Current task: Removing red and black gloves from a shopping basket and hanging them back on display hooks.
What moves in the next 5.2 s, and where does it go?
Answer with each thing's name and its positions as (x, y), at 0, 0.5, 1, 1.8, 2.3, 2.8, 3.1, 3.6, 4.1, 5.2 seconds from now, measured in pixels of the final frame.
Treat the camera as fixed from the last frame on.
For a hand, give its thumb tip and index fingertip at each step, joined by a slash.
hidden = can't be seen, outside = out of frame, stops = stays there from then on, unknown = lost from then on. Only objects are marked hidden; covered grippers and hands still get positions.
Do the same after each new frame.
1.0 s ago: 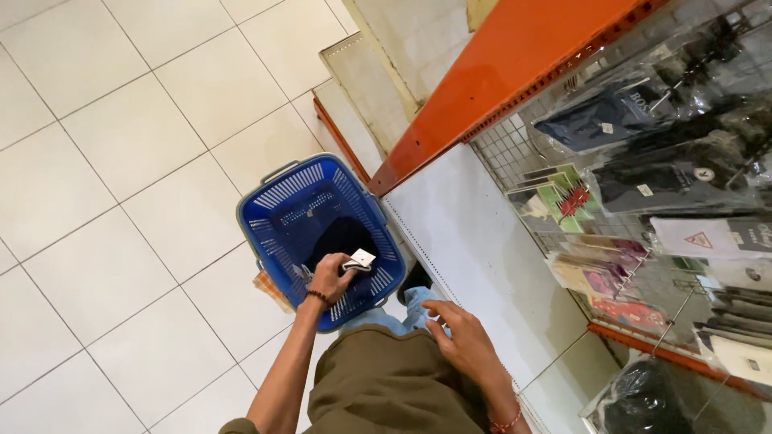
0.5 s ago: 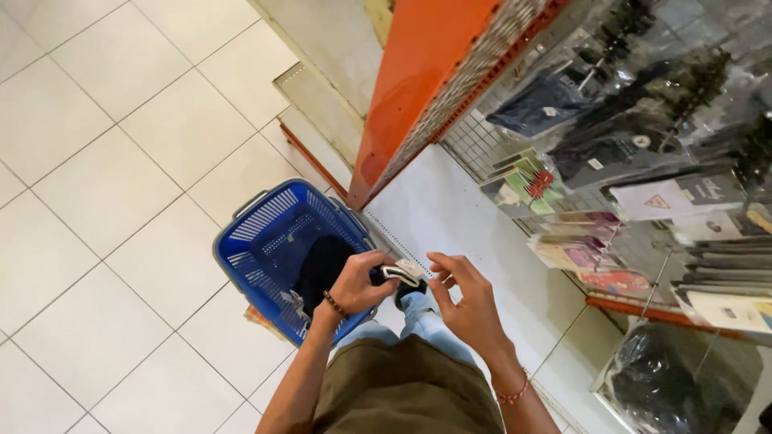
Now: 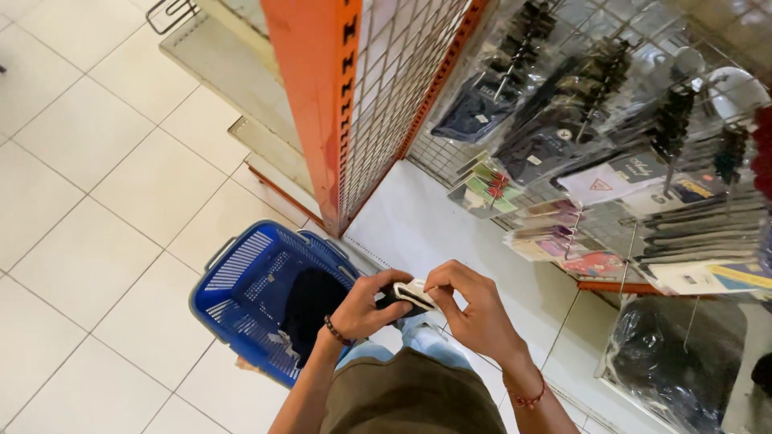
dark navy gloves with white cuff: (404, 298) (436, 246) (507, 135) outside outside outside outside outside outside outside
left hand: (408, 307)/(410, 280) (433, 255)/(431, 234) (482, 161)/(475, 139) outside outside outside outside outside outside (346, 246)/(345, 233)
right hand: (433, 290)/(432, 288) (509, 229)/(510, 225) (707, 7)/(712, 2) outside outside outside outside outside outside (436, 265)/(424, 256)

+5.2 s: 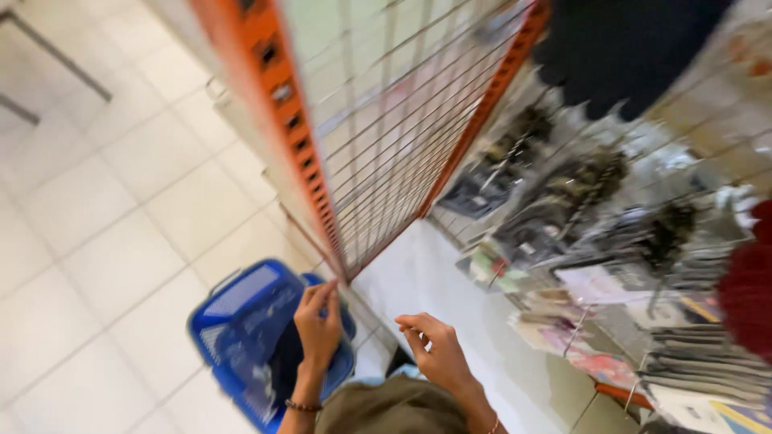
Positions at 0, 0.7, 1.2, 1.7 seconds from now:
left hand: (332, 290)/(334, 278) (273, 373)/(271, 371) (297, 371)/(298, 370) (272, 345)/(287, 340)
right hand: (410, 329)/(401, 317) (321, 393)/(313, 376) (331, 416)/(326, 397) (314, 406)/(314, 377)

